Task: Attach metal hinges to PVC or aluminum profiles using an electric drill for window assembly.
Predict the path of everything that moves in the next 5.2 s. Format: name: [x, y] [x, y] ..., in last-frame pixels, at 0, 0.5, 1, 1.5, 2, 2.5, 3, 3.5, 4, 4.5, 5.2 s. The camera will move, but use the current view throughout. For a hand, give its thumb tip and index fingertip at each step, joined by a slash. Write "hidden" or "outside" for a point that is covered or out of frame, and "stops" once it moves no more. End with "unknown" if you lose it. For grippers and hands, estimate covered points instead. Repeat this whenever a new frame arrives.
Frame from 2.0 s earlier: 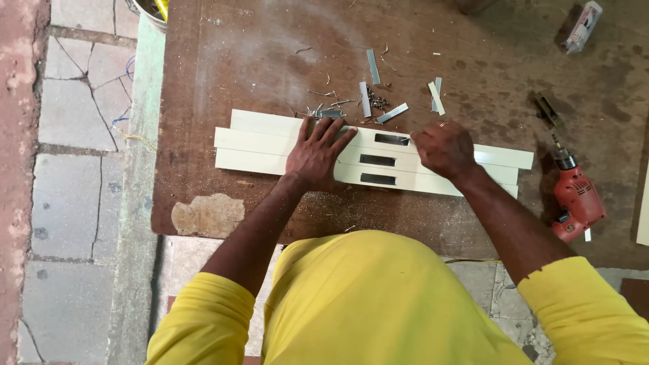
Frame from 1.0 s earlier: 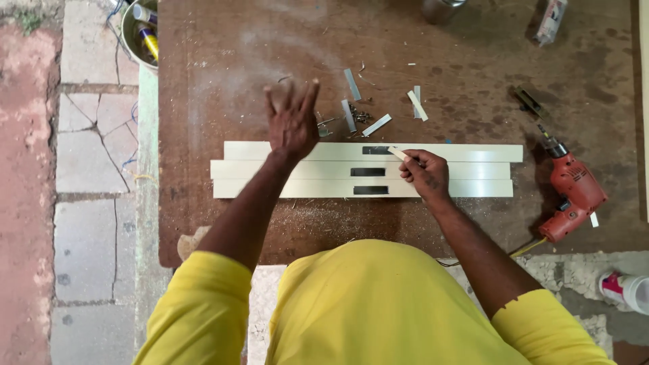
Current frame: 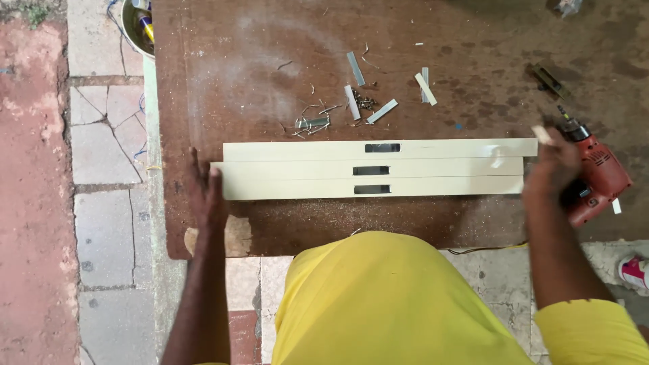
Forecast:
cream slotted window profile: [380, 149] [377, 148] [369, 150] [366, 150] [368, 149] [369, 148] [369, 145] [356, 149] [359, 141] [366, 152] [361, 160]
cream slotted window profile: [367, 169] [375, 168] [368, 169] [367, 170] [368, 170] [368, 168] [369, 165] [356, 170] [359, 163] [364, 172] [360, 181]
cream slotted window profile: [369, 189] [377, 186] [371, 189] [368, 189] [369, 189] [371, 187] [372, 185] [359, 190] [362, 182] [367, 192] [362, 200]
small cream offcut strip: [542, 134] [536, 151] [392, 166] [401, 164] [371, 171] [367, 169] [405, 120] [413, 126] stops
dark bronze metal latch: [549, 80] [549, 80] [549, 80] [549, 80] [549, 80] [549, 80] [549, 80] [549, 80] [481, 75] [374, 195] [371, 201]
left hand: [213, 167]/[188, 149] [253, 170]/[209, 142] [334, 204]/[329, 142] [333, 204]/[330, 142] [334, 203]/[332, 141] [333, 202]/[332, 141] [336, 198]/[332, 138] [330, 204]/[328, 142] [335, 197]/[331, 137] [331, 205]/[328, 145] [331, 213]/[329, 152]
right hand: [549, 136]/[550, 134] [542, 154]/[543, 153] [399, 166]/[396, 162] [394, 175]/[396, 174] [374, 170]/[374, 166] [360, 169]/[363, 167] [409, 123]/[406, 113] [466, 98]/[476, 81] [491, 74]/[492, 90] [379, 205]/[376, 190] [376, 192]/[383, 184]

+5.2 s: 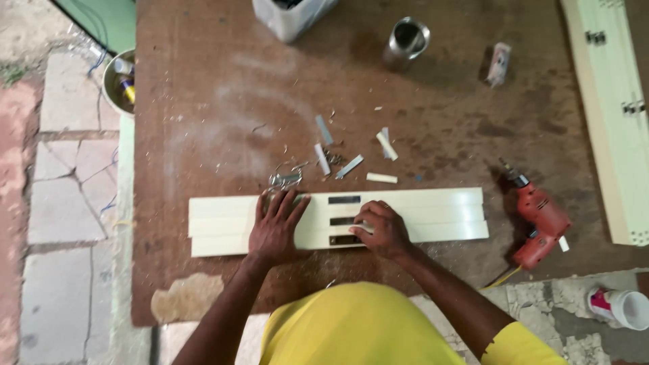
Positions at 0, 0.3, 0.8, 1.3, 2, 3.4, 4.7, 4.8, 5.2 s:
cream slotted window profile: [337, 201] [331, 195] [334, 191] [339, 185] stops
cream slotted window profile: [337, 221] [333, 216] [334, 211] [339, 205] stops
cream slotted window profile: [340, 239] [336, 234] [337, 229] [342, 223] stops
dark bronze metal latch: [348, 240] [345, 223] stops
clear plastic hardware packet: [498, 64] [498, 64] [489, 68] [420, 131] [358, 230] [332, 218] [296, 213] [301, 210] [315, 211]
left hand: [310, 254]/[307, 194] [308, 250]/[306, 190] [312, 252]/[306, 193] [330, 240]/[313, 184] [346, 224]/[342, 211] [347, 232]/[348, 210] [321, 220]/[311, 209] [324, 216]/[314, 203] [329, 221]/[325, 197]
right hand: [353, 231]/[359, 223] [430, 134]/[448, 107] [458, 109]/[474, 86] [425, 143]/[434, 138] [339, 235]/[357, 225] [353, 219]/[354, 207] [327, 173]/[327, 162] [325, 198]/[322, 188] [334, 201]/[333, 188]

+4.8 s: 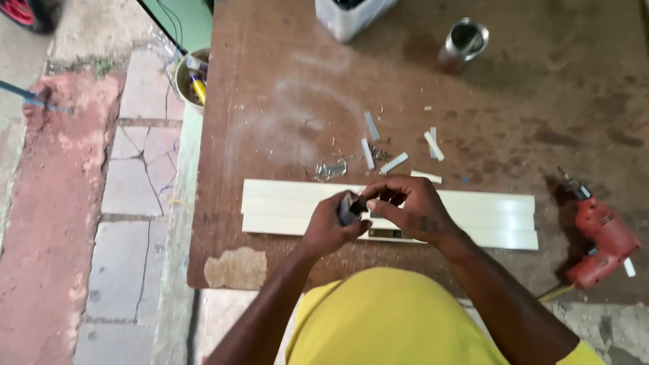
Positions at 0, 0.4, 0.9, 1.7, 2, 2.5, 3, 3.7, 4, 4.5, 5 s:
dark bronze metal latch: hidden [374, 209] [414, 183] [382, 188] stops
dark bronze metal latch: hidden hidden hidden hidden hidden hidden [388, 176] [375, 210] [377, 212] stops
clear plastic hardware packet: [350, 209] [359, 215] [329, 199] [325, 205] [327, 207] [346, 215] [327, 206] [333, 211] [376, 212] [356, 205] [331, 197]
left hand: [368, 223]/[358, 210] [372, 229]/[369, 204] [350, 208]/[342, 198] [346, 212]/[337, 203] [348, 215]/[340, 207] [360, 223]/[352, 208] [343, 214]/[336, 201] [347, 218]/[337, 200] [364, 237]/[369, 180] [361, 219]/[362, 188] [337, 212]/[327, 185]
right hand: [372, 202]/[369, 193] [380, 207]/[379, 195] [415, 201]/[416, 195] [387, 193]/[390, 191] [385, 196]/[386, 191] [372, 206]/[369, 194] [410, 192]/[409, 181] [375, 208]/[377, 203] [384, 183]/[369, 194] [403, 194]/[391, 199] outside

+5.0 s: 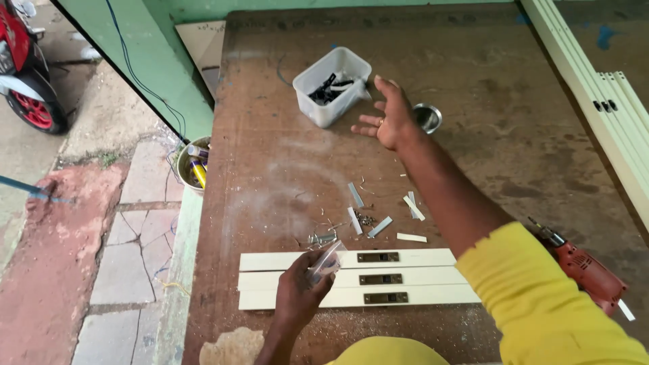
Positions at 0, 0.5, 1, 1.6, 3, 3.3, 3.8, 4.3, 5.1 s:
cream slotted window profile: [373, 258] [373, 258] [369, 263] [367, 261] [361, 264] stops
cream slotted window profile: [374, 279] [374, 279] [370, 283] [366, 281] stops
dark bronze metal latch: [378, 257] [378, 257] [378, 257] [378, 257] [366, 260] stops
clear plastic hardware packet: [326, 263] [286, 256] [256, 133] stops
left hand: [332, 276]/[321, 251] [285, 254]/[279, 260] [305, 221]/[293, 191] [334, 317]/[334, 256] [352, 267]/[351, 256] stops
right hand: [380, 80]/[384, 84] [394, 236]/[387, 234] [437, 277]/[436, 270] [476, 286]/[496, 268] [383, 259]/[383, 260] [398, 257]/[395, 261] [381, 265]/[387, 263] [387, 261]/[390, 255] [376, 263]/[393, 258]

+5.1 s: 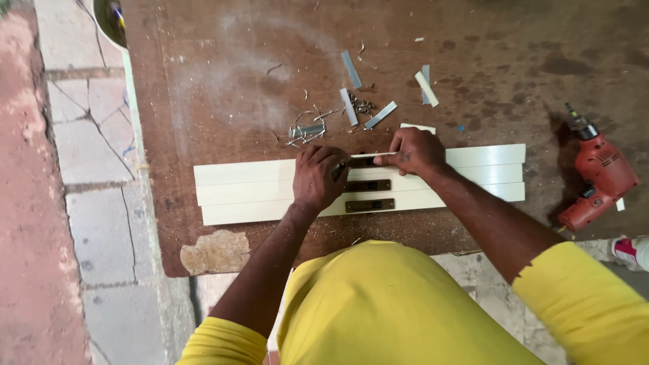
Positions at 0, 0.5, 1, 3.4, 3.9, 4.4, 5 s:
dark bronze metal latch: [365, 161] [362, 158] [366, 176] [348, 184] stops
handful of small screws: hidden hidden [372, 117] [365, 116] [399, 124] [393, 119] [368, 125]
right hand: [375, 163]/[396, 156] [373, 165]/[398, 156] [377, 121]/[379, 113] [365, 121]/[368, 113] [399, 104]/[395, 110] [408, 102]/[385, 108] [368, 129]/[371, 120]

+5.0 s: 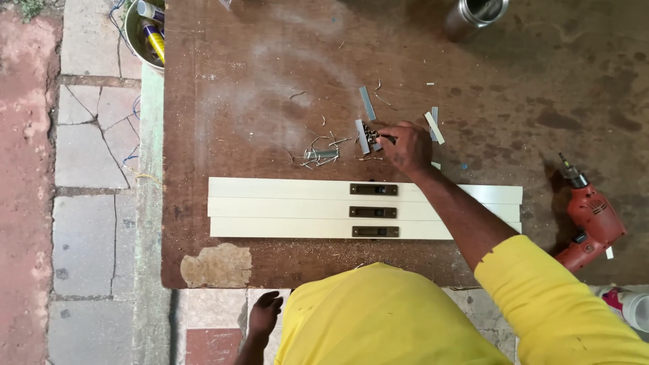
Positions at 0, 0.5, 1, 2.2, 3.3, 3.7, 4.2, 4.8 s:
handful of small screws: [379, 136] [407, 135] [398, 136] [396, 137] stops
left hand: [279, 300]/[279, 293] [272, 291]/[271, 291] [270, 284]/[271, 293] [268, 283]/[269, 291] [268, 284]/[267, 286] stops
right hand: [379, 140]/[382, 132] [404, 120]/[400, 124] [420, 112]/[391, 118] [404, 122]/[390, 122] [400, 144]/[384, 123] [405, 139]/[385, 124] [395, 140]/[384, 125] [402, 139]/[387, 126]

